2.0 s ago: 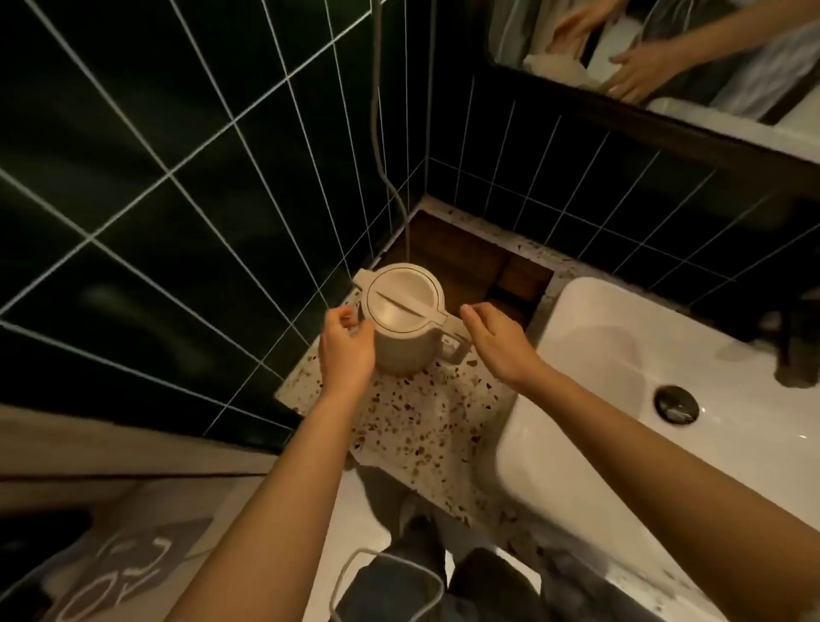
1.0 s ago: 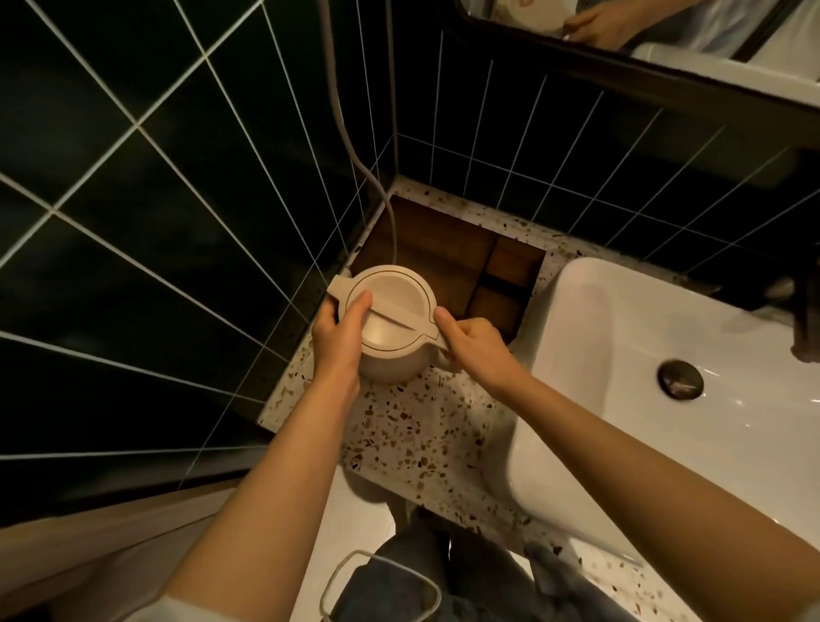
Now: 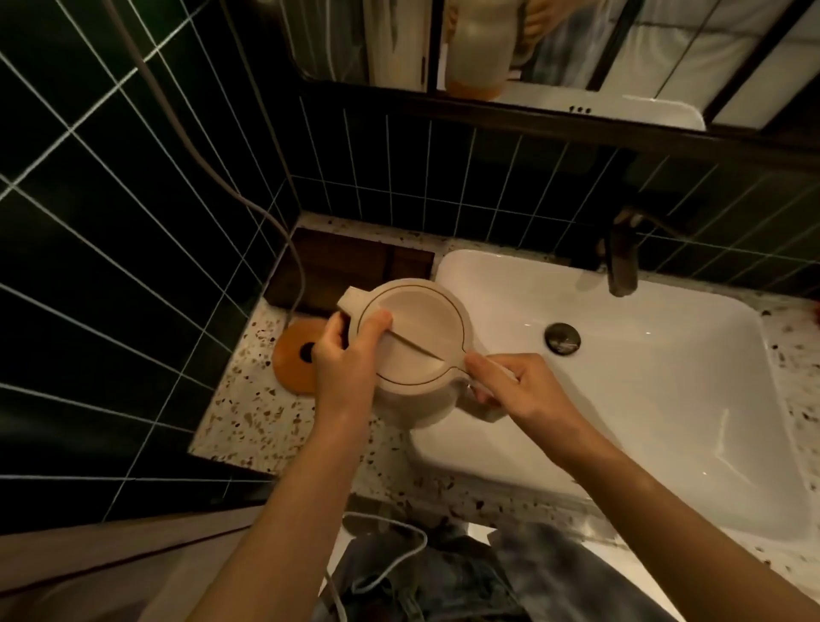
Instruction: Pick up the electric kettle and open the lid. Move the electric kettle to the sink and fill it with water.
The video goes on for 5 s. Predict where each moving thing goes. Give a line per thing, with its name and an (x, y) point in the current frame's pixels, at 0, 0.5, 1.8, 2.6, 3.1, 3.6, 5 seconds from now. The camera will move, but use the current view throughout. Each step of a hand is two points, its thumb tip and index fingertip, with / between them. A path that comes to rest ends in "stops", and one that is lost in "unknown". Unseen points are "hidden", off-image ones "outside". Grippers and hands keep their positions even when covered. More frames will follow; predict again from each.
cream electric kettle with hinged lid: (413, 349) (436, 392) (435, 398) (421, 389) (439, 397) (463, 392) (620, 336)
left hand: (383, 309)/(381, 302) (407, 349)/(406, 344) (409, 348)/(364, 316) (525, 383)/(518, 332) (395, 356)/(384, 320) (427, 350)/(436, 340) (590, 301)/(600, 306)
right hand: (467, 352)/(480, 405) (487, 400)/(519, 452) (507, 430)/(510, 474) (504, 430)/(507, 474) (514, 426)/(499, 465) (538, 415)/(520, 457) (683, 334)/(678, 354)

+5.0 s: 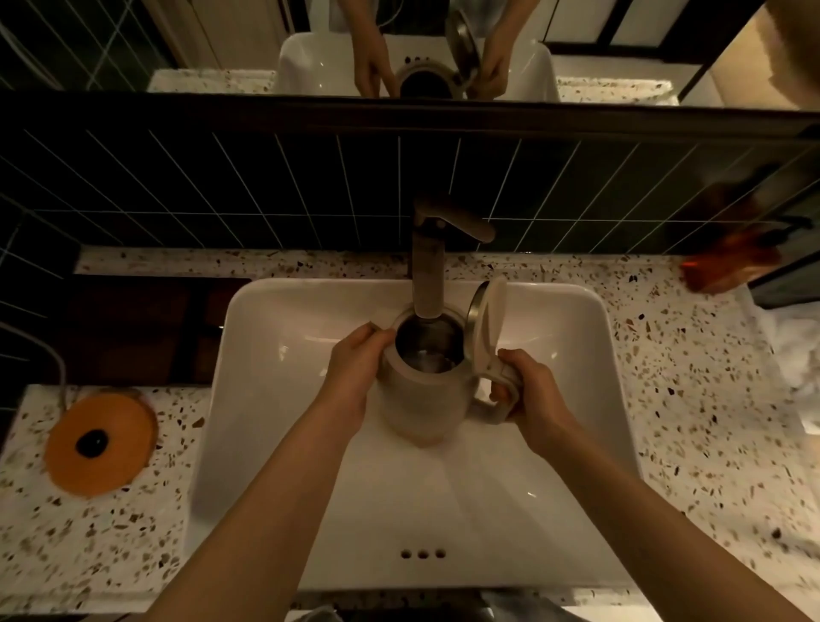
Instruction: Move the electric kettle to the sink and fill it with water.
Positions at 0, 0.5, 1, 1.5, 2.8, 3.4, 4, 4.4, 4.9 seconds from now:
cream electric kettle with hinged lid: (429, 372) (425, 357) (429, 356) stops
left hand: (391, 333)/(396, 343) (390, 340)/(391, 343) (431, 255)/(431, 205) (467, 251)/(461, 217) (401, 311)/(379, 290) (394, 315)/(399, 322) stops
right hand: (503, 353)/(492, 386) (489, 345)/(475, 371) (491, 345)/(479, 361) (493, 343)/(478, 364) (492, 342)/(484, 372) (491, 347)/(475, 370) (496, 346)/(485, 367) stops

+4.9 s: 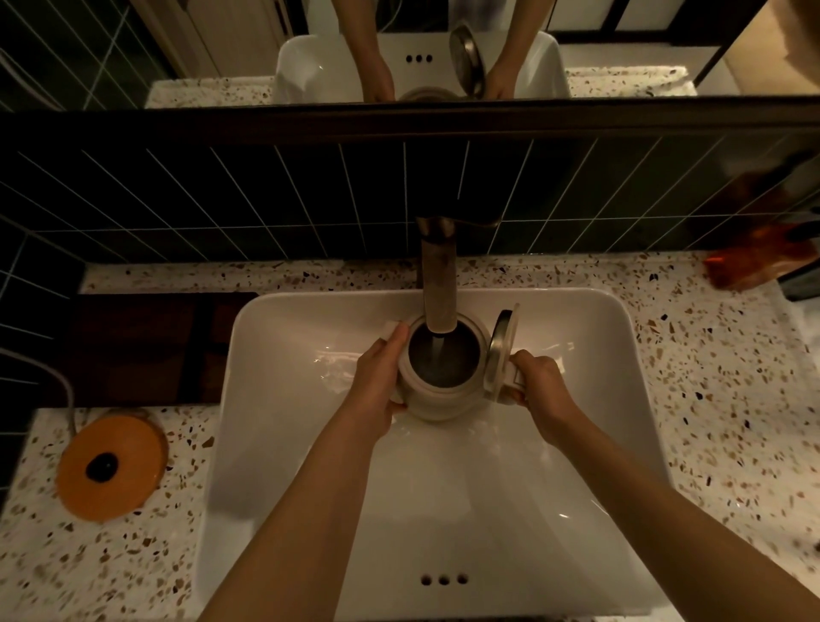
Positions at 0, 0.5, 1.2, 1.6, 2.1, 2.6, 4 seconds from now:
left hand: (405, 324)/(409, 334) (406, 324)/(411, 336) (406, 324)/(409, 334) (406, 324)/(409, 334) (409, 323)/(410, 334) (399, 273)/(384, 228) (384, 330)/(411, 326)

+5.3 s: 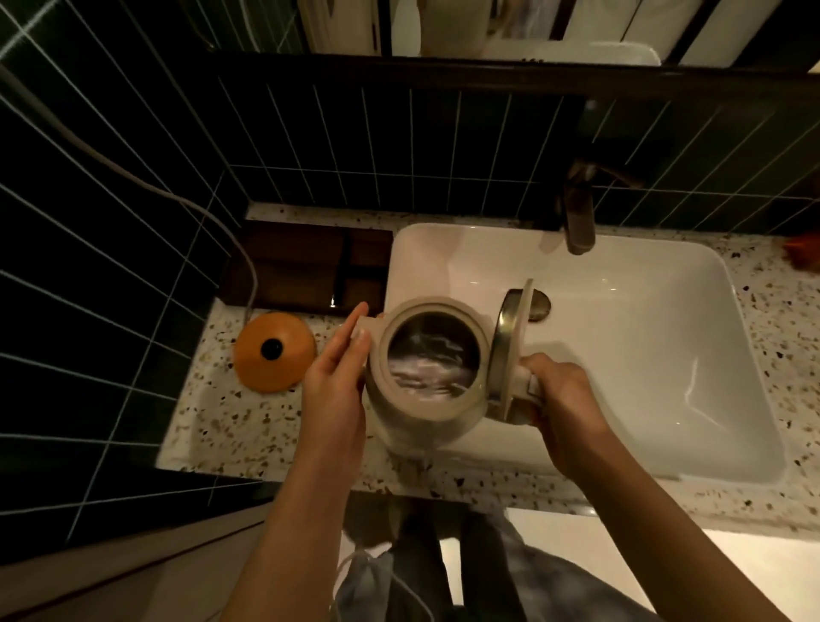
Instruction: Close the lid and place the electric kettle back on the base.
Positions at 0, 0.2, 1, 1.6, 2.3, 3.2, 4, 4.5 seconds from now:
cream electric kettle with hinged lid: (430, 372) (391, 389) (384, 398) (388, 395) (402, 391) (389, 382) (223, 320) (233, 327)
left hand: (367, 333)/(367, 304) (326, 355)/(327, 322) (321, 340)/(324, 321) (450, 370)/(460, 333) (376, 384)/(373, 324) (367, 384)/(352, 344) (201, 325)/(190, 303) (214, 335)/(200, 311)
right hand: (511, 356)/(499, 381) (472, 377)/(459, 404) (466, 394)/(460, 403) (473, 391)/(465, 421) (478, 379)/(475, 419) (465, 360)/(464, 405) (269, 285)/(282, 326) (291, 307)/(285, 331)

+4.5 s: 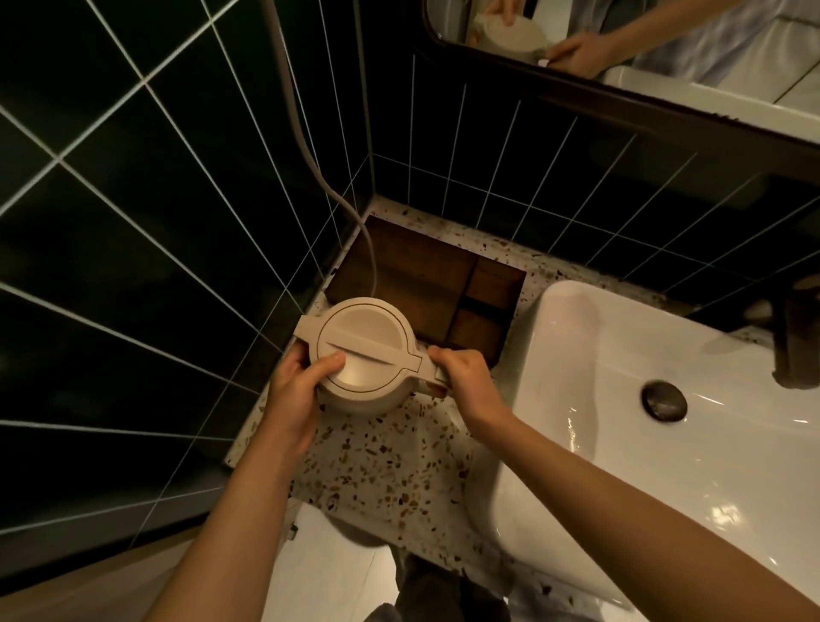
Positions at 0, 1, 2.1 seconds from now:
left hand: (343, 358)/(335, 327) (359, 347)/(334, 321) (354, 343)/(334, 320)
right hand: (431, 348)/(418, 374) (445, 339)/(429, 357) (407, 441)/(432, 392)

